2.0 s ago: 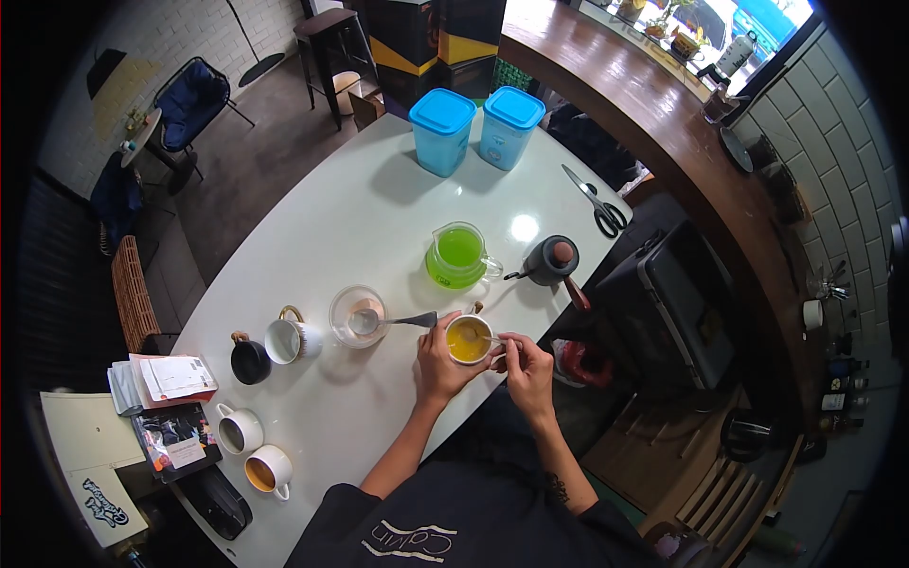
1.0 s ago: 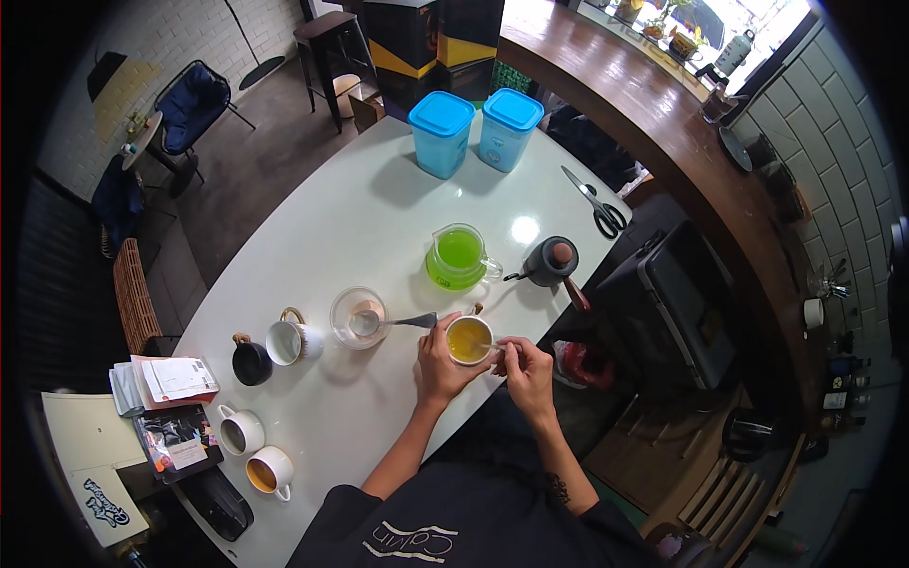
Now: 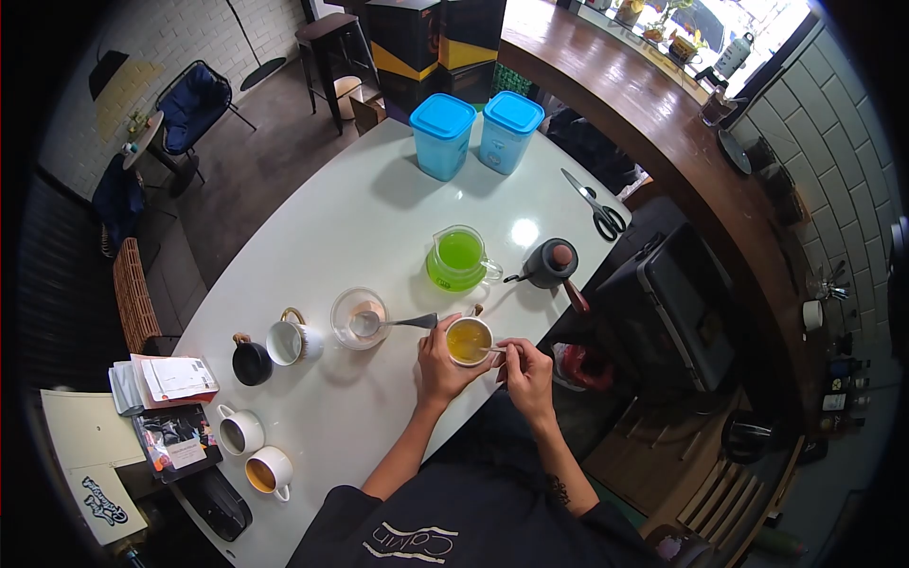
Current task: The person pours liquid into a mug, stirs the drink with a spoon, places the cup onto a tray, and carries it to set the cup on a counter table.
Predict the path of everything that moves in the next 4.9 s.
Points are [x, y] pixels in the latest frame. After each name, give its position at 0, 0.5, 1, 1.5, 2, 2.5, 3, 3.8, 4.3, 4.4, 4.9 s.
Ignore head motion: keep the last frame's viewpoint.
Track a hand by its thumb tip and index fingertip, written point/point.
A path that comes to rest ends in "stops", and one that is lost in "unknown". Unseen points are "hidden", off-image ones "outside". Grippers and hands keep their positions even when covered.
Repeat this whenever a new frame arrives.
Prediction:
right hand: [508, 345]/[498, 343] [509, 344]/[499, 342] [510, 343]/[500, 341] [513, 345]/[503, 343] [518, 333]/[509, 334] [514, 325]/[508, 327] [514, 326]/[507, 328] [516, 325]/[508, 330] [511, 329]/[505, 330] stops

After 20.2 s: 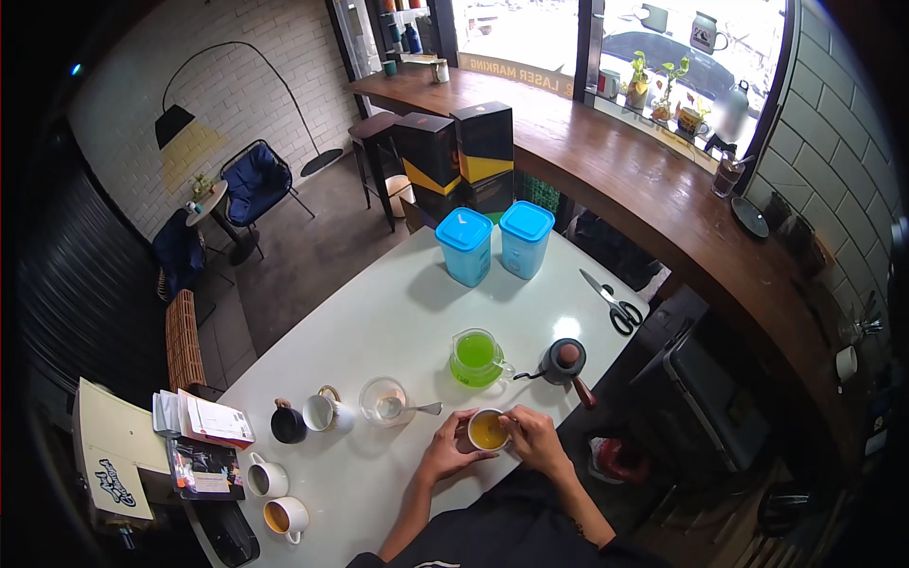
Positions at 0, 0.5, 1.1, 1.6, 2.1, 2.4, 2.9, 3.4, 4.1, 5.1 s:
metal stirring spoon: [498, 422] [501, 422] [505, 422] [506, 419] [506, 419] [507, 420] [512, 425] [517, 416] [504, 358] [502, 364]
right hand: [501, 422]/[504, 423] [504, 418]/[506, 418] [512, 412]/[509, 415] [515, 409]/[510, 414] [515, 411]/[511, 415] [521, 416]/[516, 416] [533, 423]/[525, 422] [544, 412]/[534, 414] [520, 361]/[511, 363] [523, 373]/[517, 373]

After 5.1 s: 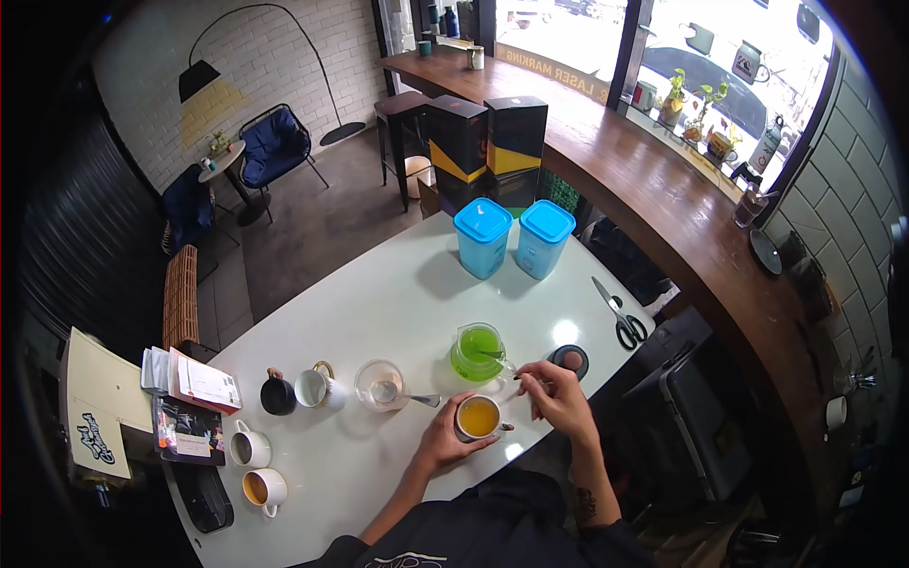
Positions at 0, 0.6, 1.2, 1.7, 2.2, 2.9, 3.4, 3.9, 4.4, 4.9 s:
round dark brown tray: hidden hidden hidden hidden hidden outside outside outside outside [438, 540]
left hand: [494, 441]/[470, 394] [500, 433]/[477, 388] [503, 431]/[476, 385] [485, 444]/[456, 410] [382, 527]/[393, 518] outside outside outside outside outside/[427, 560]
right hand: [526, 376]/[520, 374] [574, 399]/[591, 359] [573, 389]/[587, 349] [576, 369]/[593, 331] [477, 446]/[470, 442] outside outside outside [485, 544]/[475, 542] [529, 479]/[526, 474]

